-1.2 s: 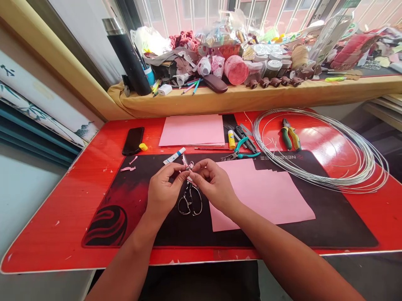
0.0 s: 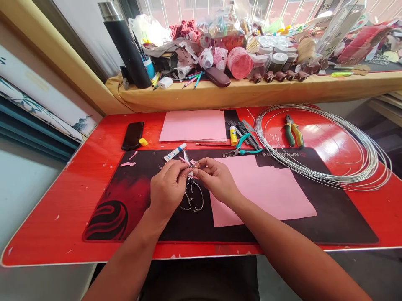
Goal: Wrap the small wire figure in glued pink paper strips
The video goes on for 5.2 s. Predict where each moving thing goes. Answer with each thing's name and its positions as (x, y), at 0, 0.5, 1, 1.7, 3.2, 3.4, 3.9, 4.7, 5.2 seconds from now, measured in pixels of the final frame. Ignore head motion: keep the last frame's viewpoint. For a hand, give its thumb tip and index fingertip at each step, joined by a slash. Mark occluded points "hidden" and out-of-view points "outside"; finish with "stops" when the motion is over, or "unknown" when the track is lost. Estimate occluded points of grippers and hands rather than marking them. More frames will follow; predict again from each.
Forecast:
right hand: (192, 170)/(196, 170) (193, 167)/(195, 168) (194, 165)/(195, 166) (192, 167)/(195, 170) (193, 168)/(194, 170) (193, 168)/(193, 169) (197, 165)/(190, 166) (195, 169)/(184, 166) (198, 167)/(186, 164)

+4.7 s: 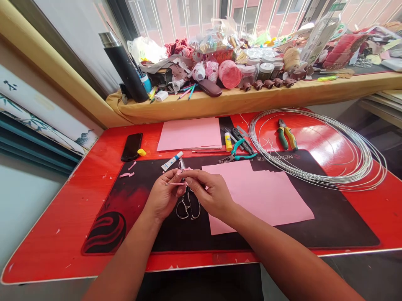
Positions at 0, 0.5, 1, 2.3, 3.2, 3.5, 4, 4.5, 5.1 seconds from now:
right hand: (189, 178)/(178, 175) (191, 176)/(180, 173) (187, 182)/(174, 173) (187, 176)/(189, 178) stops

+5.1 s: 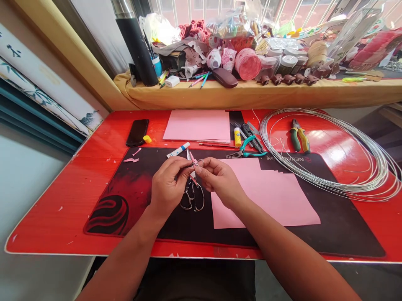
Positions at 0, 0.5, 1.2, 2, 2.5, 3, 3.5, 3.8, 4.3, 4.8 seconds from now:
left hand: (191, 166)/(194, 165) (191, 165)/(192, 164) (189, 165)/(195, 165) (195, 170)/(196, 168) (193, 169)/(195, 170) (192, 170)/(193, 172) (191, 171)/(193, 174) (192, 171)/(192, 174) (193, 171)/(192, 175) (192, 169)/(190, 172)

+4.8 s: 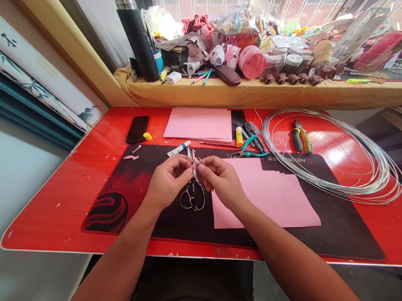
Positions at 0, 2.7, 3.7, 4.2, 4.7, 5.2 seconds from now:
small wire figure with pink paper strips: (196, 163) (241, 137) (214, 150) (211, 152) (208, 153) (207, 154)
yellow glue stick: (239, 136) (246, 126) (199, 162) (195, 159) (189, 162) (191, 162)
left hand: (194, 168)/(192, 171) (244, 126)/(234, 132) (200, 164)/(198, 158) (196, 160)/(193, 154) (193, 162)/(191, 156) (194, 163)/(192, 158)
right hand: (197, 165)/(199, 169) (243, 137)/(239, 145) (217, 150)/(220, 156) (213, 154)/(216, 158) (211, 155)/(215, 159) (210, 156)/(214, 160)

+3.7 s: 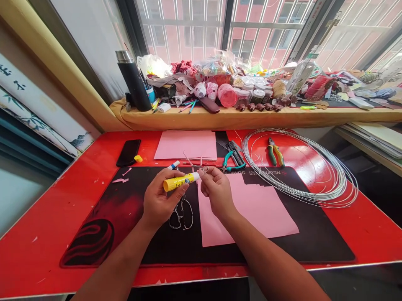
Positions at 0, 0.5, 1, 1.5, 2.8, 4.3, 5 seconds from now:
small wire figure with pink paper strips: (197, 170) (194, 172) (193, 173) (192, 173) (192, 174) (190, 175) (197, 169)
yellow glue stick: (180, 181) (176, 179) (173, 182) (175, 182) (176, 187) (170, 182) (155, 172)
left hand: (186, 183)/(184, 177) (182, 179)/(179, 174) (179, 181)/(177, 177) (181, 182)/(179, 178) (182, 188)/(180, 183) (176, 183)/(174, 179) (160, 171)/(154, 168)
right hand: (199, 169)/(203, 174) (196, 173)/(200, 177) (194, 174)/(199, 177) (193, 175)/(198, 178) (194, 175)/(198, 178) (193, 176)/(197, 179) (198, 171)/(204, 175)

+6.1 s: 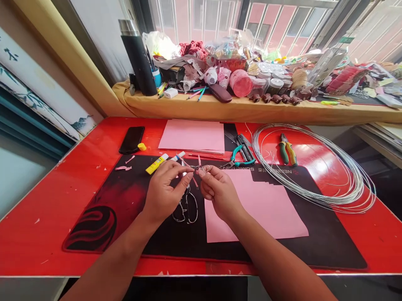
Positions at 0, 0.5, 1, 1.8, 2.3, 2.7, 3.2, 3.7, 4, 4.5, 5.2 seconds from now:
small wire figure with pink paper strips: (195, 169) (196, 172) (195, 171) (194, 168) (189, 167) (186, 165) (183, 163) (195, 171) stops
left hand: (191, 173)/(195, 171) (193, 174)/(194, 176) (193, 175)/(195, 178) (191, 173)/(192, 172) (187, 169)/(188, 170) (186, 169)/(185, 171) (183, 167)/(181, 168) (191, 174)/(187, 174) (194, 177)/(189, 178) (191, 173)/(188, 175) (189, 172)/(189, 174)
right hand: (199, 171)/(204, 174) (196, 172)/(201, 176) (196, 172)/(201, 175) (197, 172)/(195, 173) (195, 180)/(185, 169) (196, 180)/(184, 169) (201, 174)/(192, 172) (209, 165)/(204, 163) (208, 164)/(203, 164) (208, 165)/(205, 167) (205, 168)/(202, 171)

